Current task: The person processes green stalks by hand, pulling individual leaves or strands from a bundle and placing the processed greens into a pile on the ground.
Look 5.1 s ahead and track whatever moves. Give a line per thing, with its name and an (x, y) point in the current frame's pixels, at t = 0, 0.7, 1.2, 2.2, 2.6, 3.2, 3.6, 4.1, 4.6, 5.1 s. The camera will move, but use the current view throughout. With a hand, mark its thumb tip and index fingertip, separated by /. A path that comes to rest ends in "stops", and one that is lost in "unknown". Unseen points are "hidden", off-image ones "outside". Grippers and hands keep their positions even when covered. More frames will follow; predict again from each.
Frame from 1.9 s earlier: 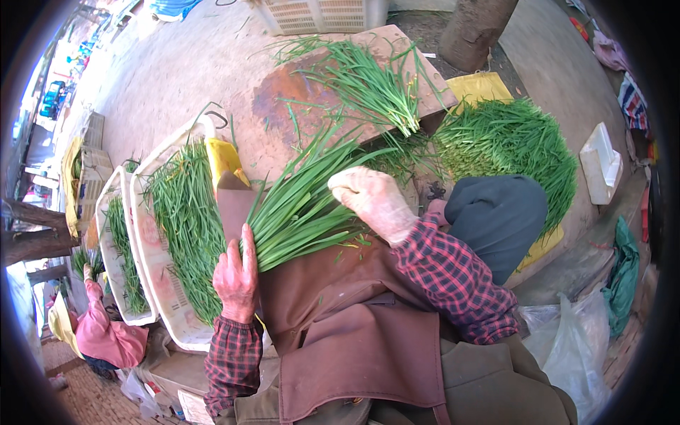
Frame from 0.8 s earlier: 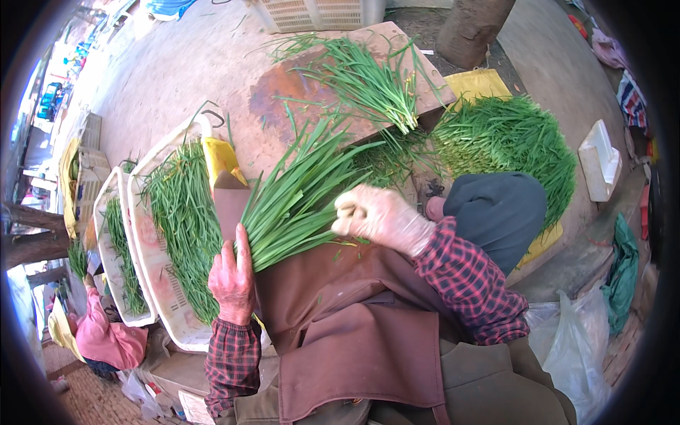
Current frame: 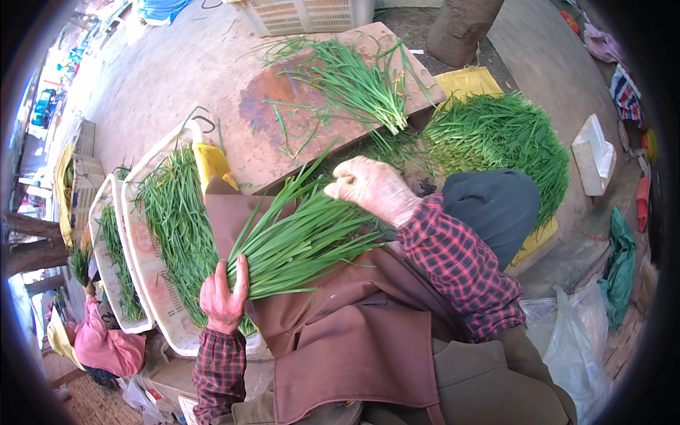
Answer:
bunch of green chives: (297, 246) (304, 258) (304, 263) (292, 247) (291, 251) (290, 244) stops
left hand: (232, 272)/(241, 255) (237, 281)/(248, 271) (237, 287)/(249, 276) (227, 290)/(227, 273) stops
right hand: (334, 190)/(339, 176) (347, 161)/(336, 146) (310, 197)/(309, 199) (366, 178)/(365, 171) (322, 198)/(323, 199) (342, 214)/(342, 205) (326, 209)/(322, 207) (336, 204)/(334, 200) (323, 212)/(322, 210) (336, 171)/(336, 176)

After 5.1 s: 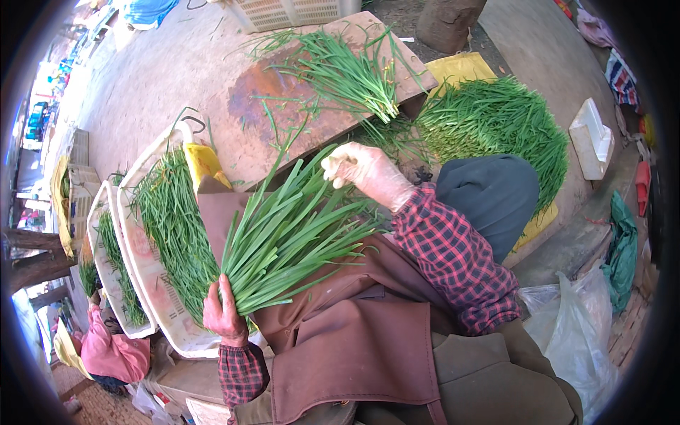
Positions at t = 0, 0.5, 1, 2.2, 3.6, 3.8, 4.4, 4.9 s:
bunch of green chives: (282, 239) (278, 231) (267, 211) (263, 213) (267, 216) stops
left hand: (228, 292)/(222, 275) (225, 286)/(212, 268) (221, 276)/(207, 254) (219, 278)/(205, 256) (223, 278)/(202, 263) stops
right hand: (326, 164)/(327, 168) (367, 122)/(359, 119) (327, 223)/(338, 194) (328, 224)/(334, 214) (350, 188)/(347, 173) (355, 187)/(349, 172) (354, 198)/(335, 175) (347, 203)/(333, 175)

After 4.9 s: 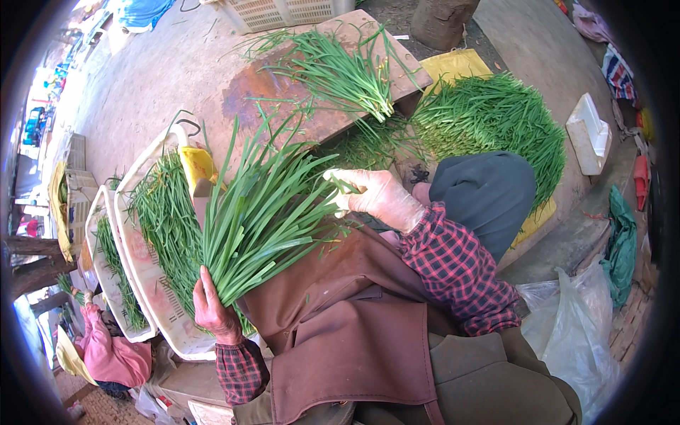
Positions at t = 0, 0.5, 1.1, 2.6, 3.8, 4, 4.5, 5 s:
bunch of green chives: (263, 220) (263, 225) (267, 234) (274, 241) (228, 196) (256, 186) (283, 183) (287, 185)
left hand: (222, 281)/(202, 267) (220, 286)/(202, 270) (220, 288)/(203, 274) (226, 292)/(203, 279) (250, 284)/(247, 276) (278, 276)/(274, 262) (310, 268)/(308, 250) (303, 261)/(307, 247)
right hand: (342, 203)/(327, 176) (354, 180)/(348, 162) (343, 152)/(340, 160) (368, 146)/(362, 148) (367, 156)/(367, 160) (366, 164)/(364, 166) (305, 175)/(299, 165) (322, 179)/(317, 166)

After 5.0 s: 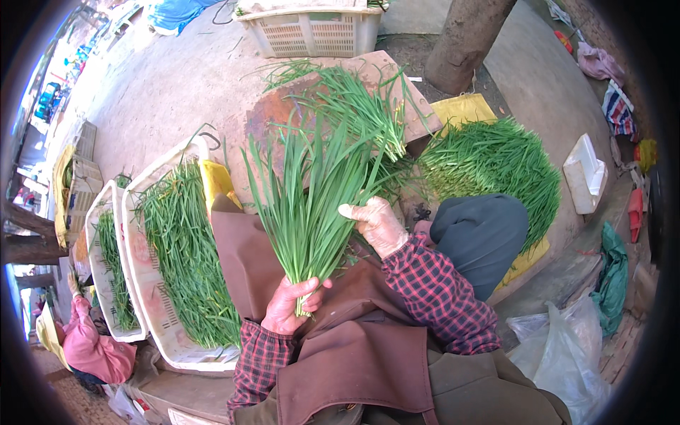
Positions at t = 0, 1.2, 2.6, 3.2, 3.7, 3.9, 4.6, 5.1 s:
bunch of green chives: (308, 210) (318, 203) (328, 185) (349, 149) (347, 162) (311, 202) (293, 256) (298, 260)
left hand: (316, 282)/(319, 270) (339, 274)/(335, 263) (346, 266)/(341, 250) (358, 247)/(342, 222) (352, 253)/(343, 240) (324, 278)/(319, 275) (294, 334)/(288, 337) (296, 337)/(289, 338)
right hand: (342, 209)/(337, 196) (333, 213)/(331, 202) (328, 227)/(319, 205) (328, 204)/(327, 189) (324, 216)/(321, 199) (329, 221)/(323, 199) (360, 178)/(354, 193) (376, 189)/(369, 198)

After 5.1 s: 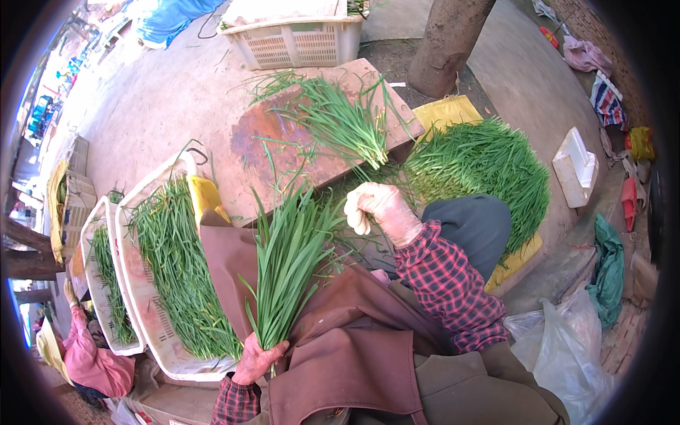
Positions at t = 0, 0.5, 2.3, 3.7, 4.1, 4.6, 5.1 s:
bunch of green chives: (285, 271) (288, 273) (250, 256) (513, 170) (501, 177) hidden hidden
left hand: (287, 346)/(280, 346) (286, 348)/(279, 347) (235, 326)/(229, 308) (351, 192)/(356, 160) (293, 216)/(292, 201) (317, 213)/(323, 198) (329, 214)/(331, 206)
right hand: (355, 199)/(349, 208) (347, 199)/(343, 216) (351, 249)/(350, 242) (515, 151)/(515, 156) (507, 153)/(522, 163) (499, 149)/(515, 153) (507, 146)/(520, 149)

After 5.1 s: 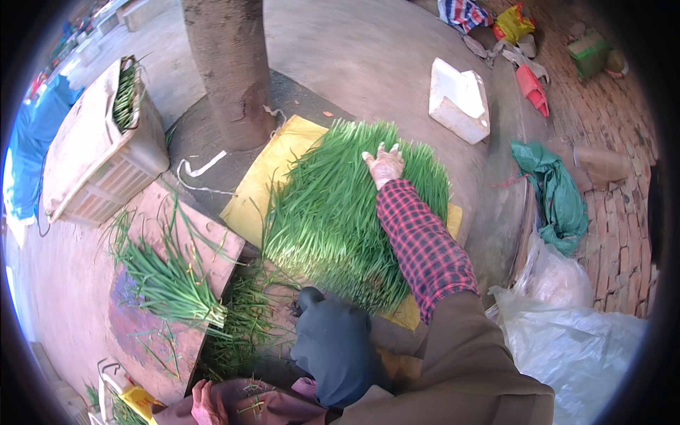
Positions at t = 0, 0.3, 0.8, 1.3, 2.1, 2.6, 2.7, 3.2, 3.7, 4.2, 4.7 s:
loose bunch of green chives: (172, 287) (172, 287) (169, 280) (160, 317) (162, 381) (118, 359) (106, 363) (116, 366) (149, 406) (167, 418) (173, 418)
left hand: (216, 395)/(213, 385) (223, 398)/(215, 389) (219, 378)/(220, 370) (186, 374)/(195, 360) (225, 411)/(210, 401) (163, 419)/(118, 381) (148, 407)/(108, 375) (116, 366)/(110, 359) (119, 415)/(120, 407) outside/(142, 409) (143, 421)/(142, 414)
right hand: (364, 153)/(384, 143) (283, 190)/(294, 163) (213, 305)/(211, 280) (195, 338)/(197, 338) (177, 409)/(168, 389) (149, 397)/(135, 379) (144, 394)/(129, 378) (141, 382)/(127, 357) (185, 385)/(178, 374) (189, 394)/(179, 395) (186, 385)/(179, 382)

